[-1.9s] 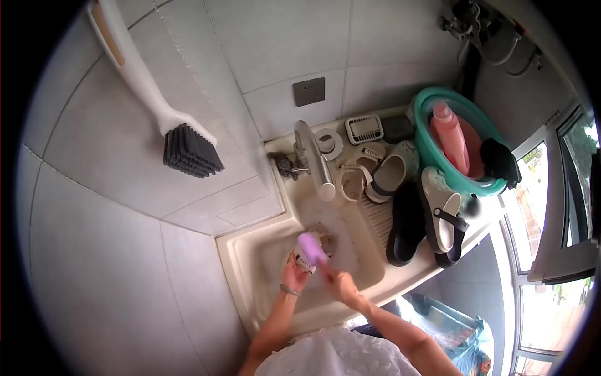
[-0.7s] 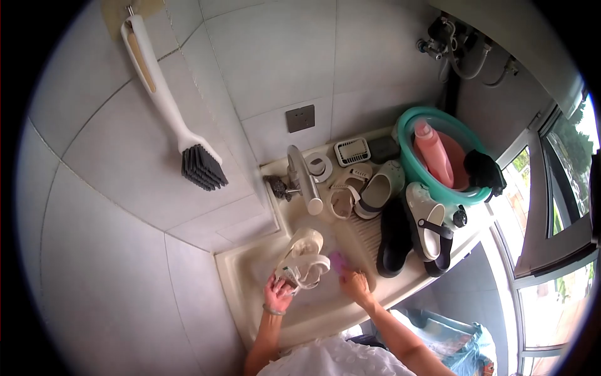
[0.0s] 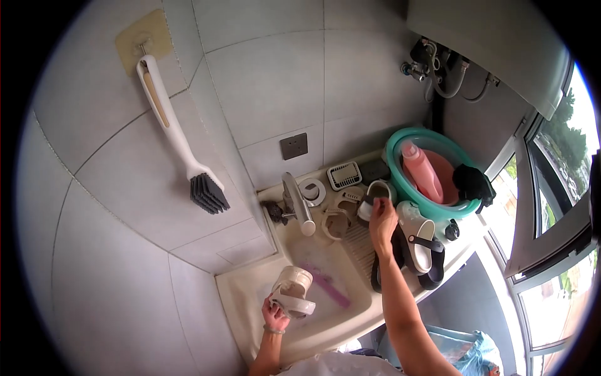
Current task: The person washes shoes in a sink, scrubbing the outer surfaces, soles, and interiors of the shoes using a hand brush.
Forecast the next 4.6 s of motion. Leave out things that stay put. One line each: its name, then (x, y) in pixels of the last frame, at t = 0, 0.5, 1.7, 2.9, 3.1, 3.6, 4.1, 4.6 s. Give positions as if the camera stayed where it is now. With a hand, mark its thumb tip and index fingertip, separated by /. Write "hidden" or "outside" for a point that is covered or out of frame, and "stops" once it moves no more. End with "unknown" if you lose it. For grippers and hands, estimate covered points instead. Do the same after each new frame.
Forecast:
purple hand brush: (329, 289) (329, 289) hidden hidden hidden hidden hidden (321, 268)
cream strappy sandal: (292, 292) (276, 303) (282, 286) (363, 214) (361, 220) stops
white clog with dark sole: (377, 199) (340, 288) (319, 270) (319, 270) (319, 270) (311, 273) (301, 287) (295, 287)
left hand: (269, 295)/(269, 304) (255, 296)/(258, 310) (274, 285)/(267, 282) (349, 238)/(363, 226) (335, 255)/(343, 246) (308, 293)/(301, 289) (297, 305)/(289, 308) (289, 302)/(282, 308)
right hand: (376, 201)/(379, 202) (355, 269)/(357, 267) (286, 295)/(300, 261) (337, 303)/(336, 291) (339, 304)/(337, 297) (321, 286)/(327, 268) (323, 286)/(325, 272) (330, 276)/(329, 276)

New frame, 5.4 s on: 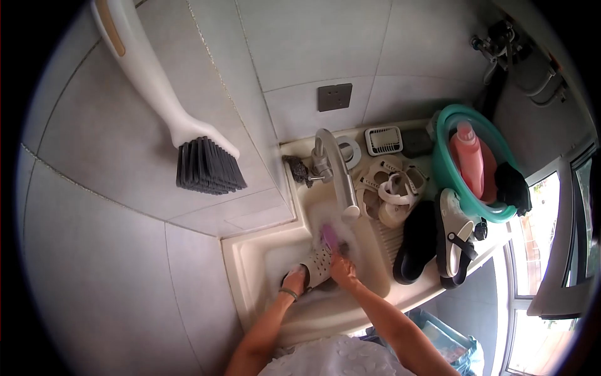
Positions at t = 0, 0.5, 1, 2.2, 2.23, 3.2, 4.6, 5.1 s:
purple hand brush: (332, 241) (334, 251) (334, 245) (339, 237) (333, 244) (328, 234) (333, 253) (363, 263)
white clog with dark sole: (312, 270) (313, 269) (297, 271) (302, 272) (299, 271) (306, 272) (306, 279) (322, 275)
left hand: (302, 279)/(302, 273) (310, 276)/(311, 277) (314, 257)/(321, 254) (310, 254)/(320, 250) (309, 253)/(320, 250) (300, 252)/(314, 245) (303, 257)/(308, 251) (308, 255)/(322, 250)
right hand: (332, 259)/(334, 251) (329, 260)/(331, 244) (330, 254)/(330, 244) (336, 265)/(337, 248) (333, 270)/(334, 253) (329, 262)/(329, 245) (355, 273)/(342, 258) (385, 284)/(373, 268)

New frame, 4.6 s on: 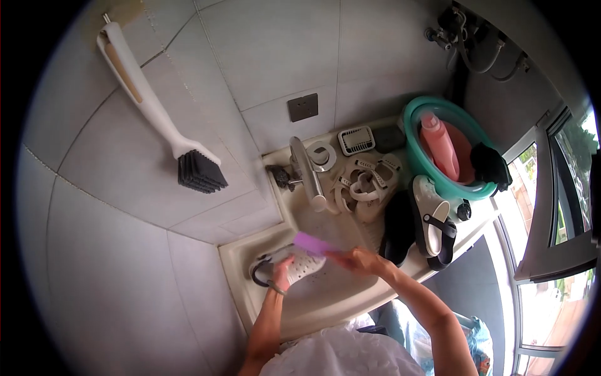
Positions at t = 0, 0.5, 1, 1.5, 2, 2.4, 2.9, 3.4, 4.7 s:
purple hand brush: (317, 246) (343, 250) (331, 223) (301, 230) (310, 259) (320, 244) (333, 229) (320, 247) (319, 254)
white clog with dark sole: (290, 266) (304, 260) (316, 260) (316, 264) (315, 277) (315, 265) (319, 251) (313, 262) (310, 272)
left hand: (294, 255)/(298, 249) (297, 251)/(310, 246) (298, 255)/(313, 249) (315, 273)/(296, 251) (315, 258)/(303, 245) (319, 258)/(306, 243) (323, 257)/(306, 238) (316, 267)/(301, 250) (307, 289)/(298, 270)
right hand: (341, 262)/(326, 249) (368, 268)/(353, 253) (333, 256)/(335, 228) (322, 263)/(314, 221) (326, 272)/(322, 255) (324, 263)/(322, 251) (340, 243)/(337, 233) (326, 273)/(320, 259) (323, 268)/(323, 269)

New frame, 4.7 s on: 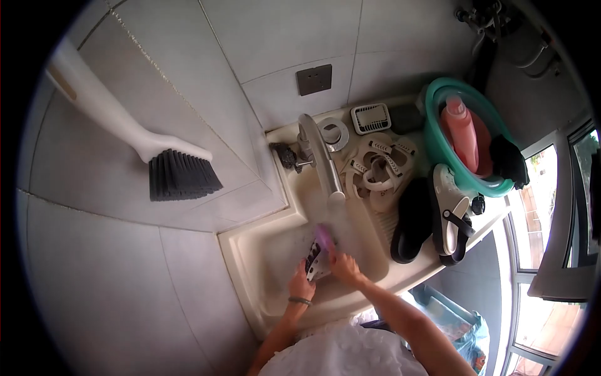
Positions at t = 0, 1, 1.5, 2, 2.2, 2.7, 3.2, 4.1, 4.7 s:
purple hand brush: (326, 241) (325, 238) (323, 243) (342, 220) (344, 224) (327, 245) (325, 255) (329, 222) (327, 219)
white clog with dark sole: (316, 260) (313, 259) (317, 251) (330, 244) (330, 245) (330, 247) (323, 260) (320, 254) (318, 254)
left hand: (312, 279)/(303, 259) (314, 278)/(300, 260) (325, 248)/(315, 244) (332, 261)/(322, 232) (334, 263)/(324, 230) (331, 258)/(315, 237) (327, 268)/(319, 249) (325, 270)/(312, 240) (325, 272)/(310, 241)
right hand: (330, 257)/(330, 257) (331, 256)/(329, 248) (329, 258)/(327, 247) (353, 238)/(347, 230) (354, 243)/(349, 232) (338, 266)/(335, 251) (332, 271)/(328, 258) (338, 247)/(334, 231) (332, 248)/(331, 234)

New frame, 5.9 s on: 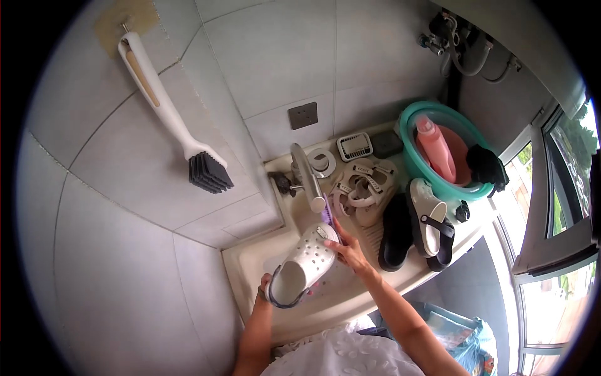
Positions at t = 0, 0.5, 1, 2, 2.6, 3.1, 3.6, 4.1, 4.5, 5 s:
purple hand brush: (329, 214) (341, 208) (316, 228) (322, 255) (317, 254) (331, 254) (325, 247) (316, 257) (335, 243) (330, 248)
left hand: (276, 281)/(295, 266) (281, 267)/(281, 264) (307, 261)/(313, 251) (309, 246)/(319, 242) (304, 248)/(313, 243) (291, 251)/(301, 241) (304, 247)/(316, 242) (294, 241)/(306, 233) (286, 253)/(300, 242) (307, 243)/(318, 236)
right hand: (327, 244)/(335, 223) (326, 243)/(343, 217) (312, 257)/(323, 235) (327, 273)/(324, 261) (325, 274)/(319, 260) (340, 273)/(337, 263) (333, 271)/(330, 256) (327, 276)/(322, 260) (335, 256)/(334, 251) (341, 276)/(337, 259)

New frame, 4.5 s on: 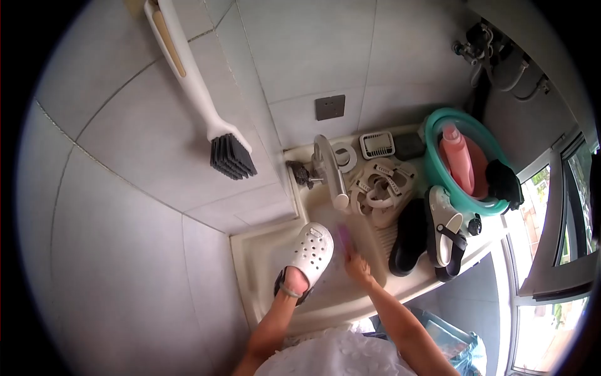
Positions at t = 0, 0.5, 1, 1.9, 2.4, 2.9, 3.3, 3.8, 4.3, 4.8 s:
purple hand brush: (347, 241) (343, 247) (341, 237) (338, 239) (330, 246) (326, 244) (334, 234) (328, 246) (338, 232) (335, 233)
white clog with dark sole: (306, 261) (319, 261) (307, 256) (307, 262) (299, 265) (295, 264) (300, 264) (303, 264) (310, 257) (310, 259)
left hand: (298, 246)/(313, 237) (320, 239)/(332, 232) (305, 238)/(320, 229) (324, 248)/(331, 242) (323, 250)/(328, 243) (320, 249)/(322, 241) (323, 246)/(323, 237) (308, 249)/(321, 243) (308, 240)/(322, 232) (307, 244)/(322, 237)
right hand: (346, 254)/(345, 248) (350, 276)/(349, 258) (348, 268)/(348, 248) (340, 264)/(339, 252) (336, 269)/(335, 254) (332, 266)/(331, 252) (339, 259)/(338, 248) (334, 271)/(333, 252) (341, 263)/(342, 243) (340, 262)/(340, 242)

